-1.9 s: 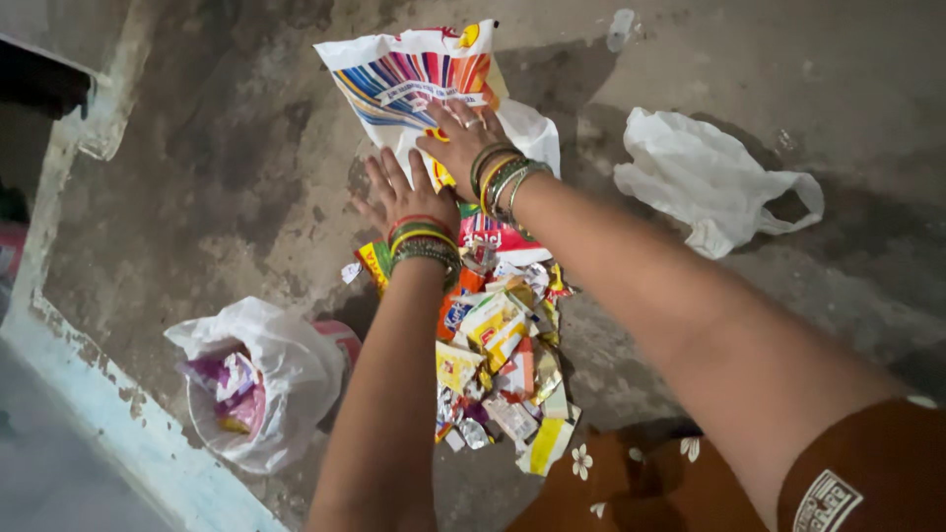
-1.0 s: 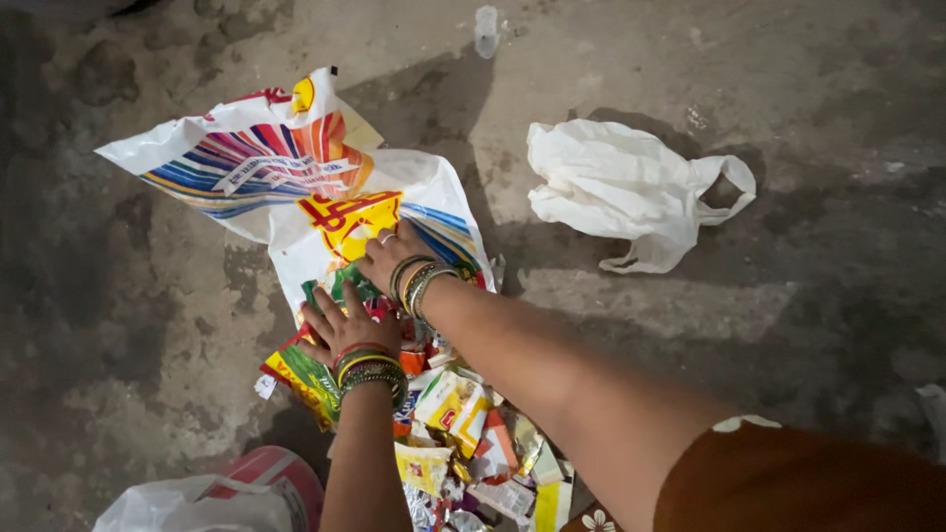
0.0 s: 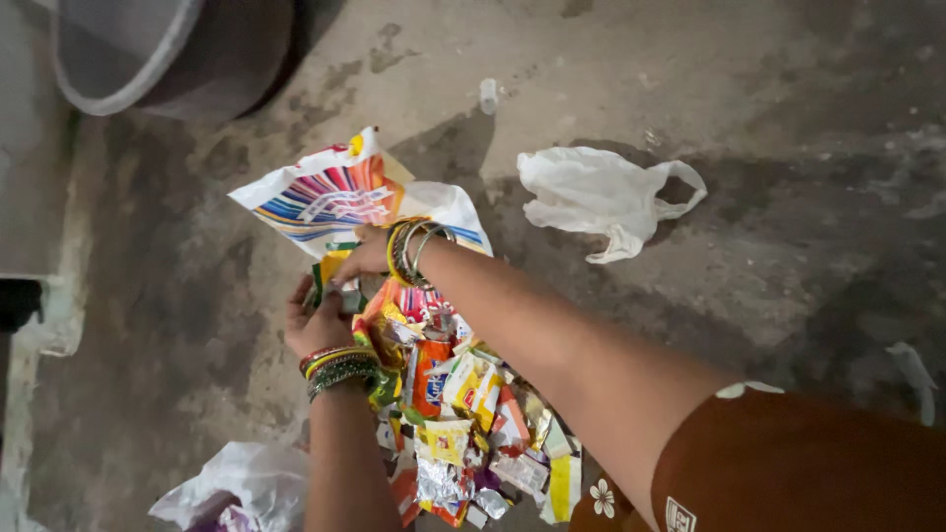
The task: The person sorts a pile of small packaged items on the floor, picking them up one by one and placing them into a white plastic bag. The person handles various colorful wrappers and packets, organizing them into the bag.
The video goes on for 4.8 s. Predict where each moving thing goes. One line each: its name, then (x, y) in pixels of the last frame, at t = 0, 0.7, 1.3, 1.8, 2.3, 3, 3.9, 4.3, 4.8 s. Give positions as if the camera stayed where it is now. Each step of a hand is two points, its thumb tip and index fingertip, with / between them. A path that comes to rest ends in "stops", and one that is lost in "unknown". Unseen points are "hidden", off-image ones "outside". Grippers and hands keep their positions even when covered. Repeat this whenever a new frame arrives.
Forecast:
small dark green and yellow packet: (336, 275) (268, 398) (245, 450) outside outside outside hidden hidden hidden
white plastic bag lining a pink bin: (236, 491) (236, 491) (236, 491) (236, 491) (261, 509) (248, 516) (239, 514) (271, 527) (271, 527)
left hand: (332, 291)/(311, 275) (271, 363)/(274, 349) (278, 390)/(261, 377) (230, 478)/(213, 447) outside (266, 518)/(213, 507) outside/(243, 490) outside/(164, 517) outside
right hand: (330, 282)/(357, 230) (309, 402)/(282, 378) (275, 411)/(261, 398) (254, 493)/(184, 500) (202, 497)/(179, 507) (197, 509)/(199, 501) (238, 513)/(250, 487) outside outside

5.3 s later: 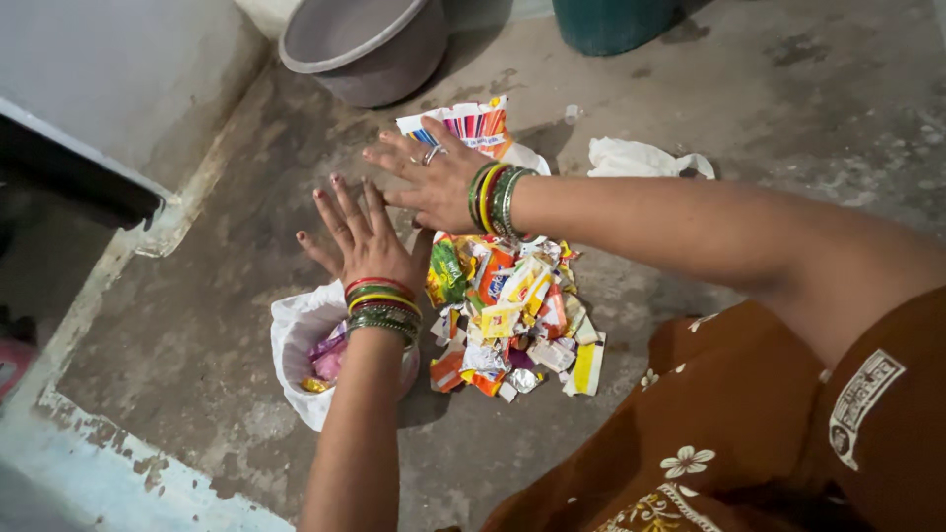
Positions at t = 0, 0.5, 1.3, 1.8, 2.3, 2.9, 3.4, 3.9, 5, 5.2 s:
orange wrapper with blue label: (494, 275) (494, 275) (494, 275) (494, 275) (494, 275) (481, 251) (470, 229) (402, 241) (300, 331) (308, 343)
left hand: (431, 229)/(362, 181) (505, 179)/(457, 124) (507, 206)/(496, 150) (510, 264)/(487, 224) (493, 293)/(485, 251) (479, 256)/(476, 253) (460, 240)/(455, 222) (380, 259)/(362, 221) (273, 341)/(272, 326) (278, 354)/(285, 350)
right hand: (421, 224)/(388, 195) (509, 162)/(477, 138) (543, 168)/(509, 158) (534, 243)/(501, 235) (544, 262)/(494, 255) (520, 251)/(479, 238) (485, 223)/(477, 220) (419, 227)/(408, 225) (309, 308)/(298, 306) (324, 330)/(312, 331)

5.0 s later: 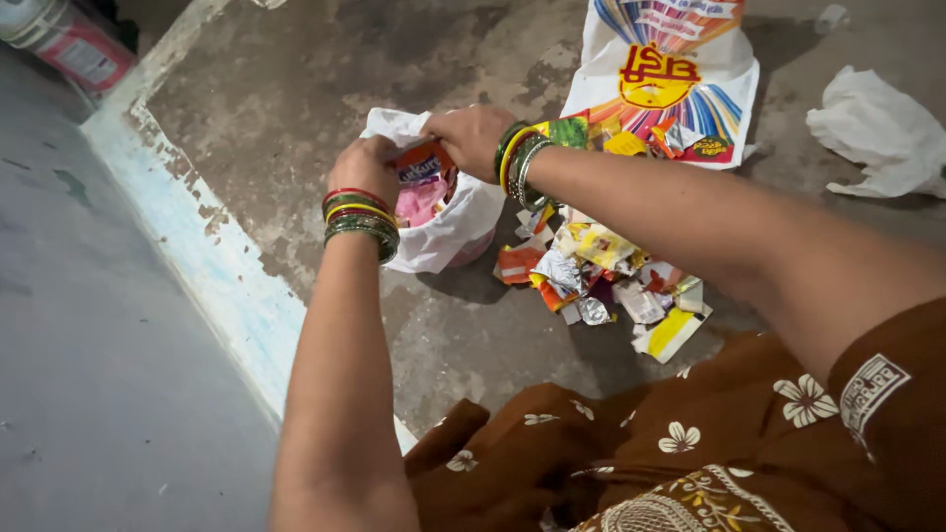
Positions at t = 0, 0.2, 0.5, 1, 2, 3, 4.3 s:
white plastic bag lining a pink bin: (429, 195) (429, 195) (429, 195) (427, 182) (437, 184) (408, 193) (394, 209)
left hand: (386, 163)/(389, 145) (385, 179)/(393, 177) (414, 204)/(413, 202) (430, 223)/(427, 222) (437, 206)/(426, 219) (453, 184)/(440, 180) (551, 207)/(539, 179)
right hand: (440, 142)/(428, 135) (443, 173)/(429, 168) (438, 193)/(428, 192) (453, 238)/(448, 225) (456, 239)/(462, 231) (486, 223)/(456, 181) (586, 195)/(586, 189)

